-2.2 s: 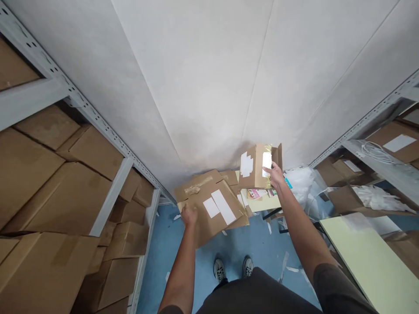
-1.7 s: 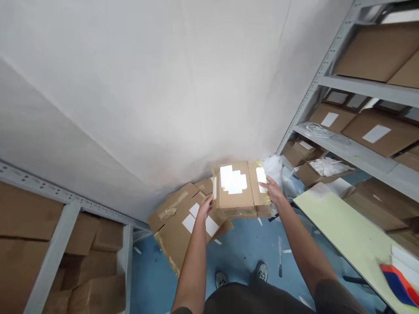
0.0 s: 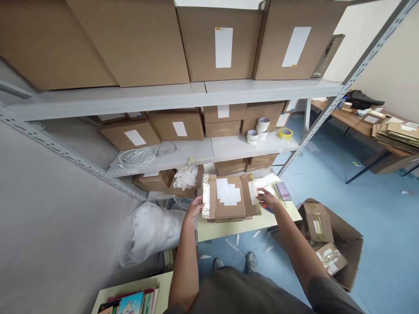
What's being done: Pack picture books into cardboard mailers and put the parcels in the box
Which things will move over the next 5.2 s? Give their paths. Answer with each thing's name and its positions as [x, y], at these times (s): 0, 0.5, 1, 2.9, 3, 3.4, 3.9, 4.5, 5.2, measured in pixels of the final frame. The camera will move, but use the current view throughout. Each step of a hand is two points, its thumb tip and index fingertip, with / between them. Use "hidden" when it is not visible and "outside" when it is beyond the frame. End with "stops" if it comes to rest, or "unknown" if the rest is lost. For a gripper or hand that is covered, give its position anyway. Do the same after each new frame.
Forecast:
small cardboard mailer box with white labels: [230, 197] [236, 201] [238, 204] [236, 203] [236, 204] [236, 203] [236, 204] [238, 203] [244, 203]
left hand: [206, 203]/[204, 198] [215, 208]/[213, 203] [217, 210]/[216, 203] [232, 216]/[229, 205] [234, 217]/[229, 206] [236, 220]/[229, 208] [247, 227]/[244, 216] [228, 211]/[227, 197] [236, 217]/[235, 201]
right hand: [257, 199]/[257, 191] [257, 201]/[257, 196] [256, 208]/[257, 200] [241, 196]/[241, 192] unknown

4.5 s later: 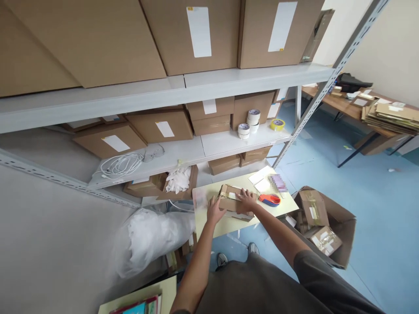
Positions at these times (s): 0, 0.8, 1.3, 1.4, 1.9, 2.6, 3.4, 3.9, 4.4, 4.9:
small cardboard mailer box with white labels: [234, 201] [240, 200] [242, 197] [243, 197] [242, 199] [242, 202] [242, 202] [242, 202] [241, 202] [244, 201]
orange and blue tape dispenser: [270, 200] [270, 200] [265, 200] [264, 200] [266, 193] [243, 199] [248, 199] stops
left hand: [225, 210]/[223, 196] [234, 215]/[231, 199] [235, 213]/[232, 197] [235, 213]/[232, 197] [238, 214]/[233, 198] [231, 200]/[232, 200] [219, 194]/[220, 197] unknown
right hand: [237, 215]/[236, 192] [256, 198]/[255, 185] unknown

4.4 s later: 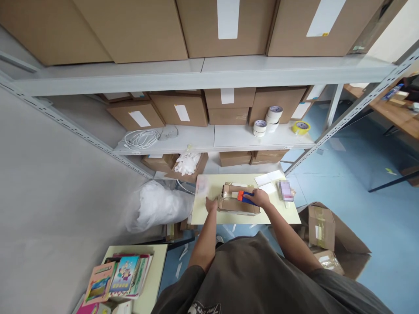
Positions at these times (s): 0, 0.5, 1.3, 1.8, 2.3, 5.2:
orange and blue tape dispenser: [247, 197] [248, 197] [250, 199] [272, 197] [287, 200] [276, 210]
left hand: [219, 194]/[215, 193] [225, 211]/[230, 186] [228, 195]/[226, 200] [225, 195]/[226, 200] [226, 194]/[226, 198] [224, 192]/[217, 186]
right hand: [244, 195]/[252, 198] [245, 195]/[254, 197] [247, 197]/[255, 197] [269, 195]/[278, 197] [285, 199]/[294, 199] [251, 195]/[252, 192]

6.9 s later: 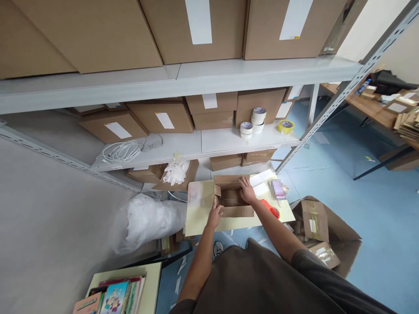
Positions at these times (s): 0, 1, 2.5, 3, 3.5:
picture book in white foam sleeve: [194, 194] [194, 194] [197, 193] [194, 194] [212, 190]
left hand: [221, 214]/[225, 209] [223, 212]/[226, 207] [192, 200]/[190, 194] [189, 198]/[191, 192] [205, 191]/[205, 185]
right hand: [242, 192]/[239, 181] [241, 190]/[237, 181] [198, 204]/[199, 198] [194, 194]/[198, 191] [216, 193]/[216, 188]

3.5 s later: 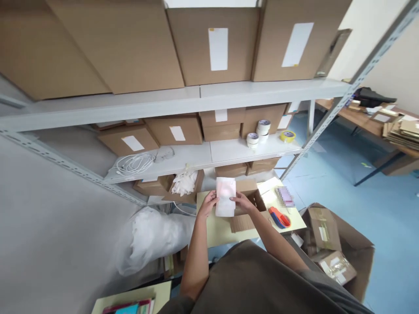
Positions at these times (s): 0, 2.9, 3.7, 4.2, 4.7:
small cardboard mailer box with white labels: [247, 207] [240, 205] [235, 203] [237, 205] [239, 206]
orange and blue tape dispenser: [280, 218] [280, 218] [279, 211] [277, 205] [244, 201]
left hand: [220, 198]/[219, 193] [229, 208]/[224, 200] [225, 203]/[221, 200] [225, 205]/[222, 201] [227, 207]/[225, 202]
right hand: [231, 199]/[230, 194] [253, 205]/[255, 198] [277, 217]/[279, 216] [274, 212]/[275, 211] [243, 207]/[243, 205]

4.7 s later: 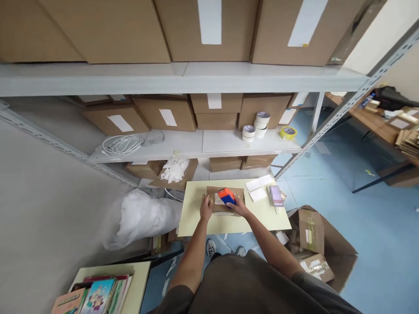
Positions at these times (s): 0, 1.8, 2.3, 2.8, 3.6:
small cardboard mailer box with white labels: [224, 201] [225, 200] [227, 201] [233, 203] [225, 201]
orange and blue tape dispenser: [228, 197] [235, 198] [239, 199] [249, 201] [259, 200]
left hand: [211, 199]/[211, 194] [207, 195]/[208, 199] [207, 192]/[208, 193] [218, 197]/[217, 200] [206, 198]/[208, 201]
right hand: [226, 203]/[227, 200] [233, 199]/[242, 201] [236, 198]/[243, 200] [244, 202]/[250, 201] [254, 200]/[263, 202]

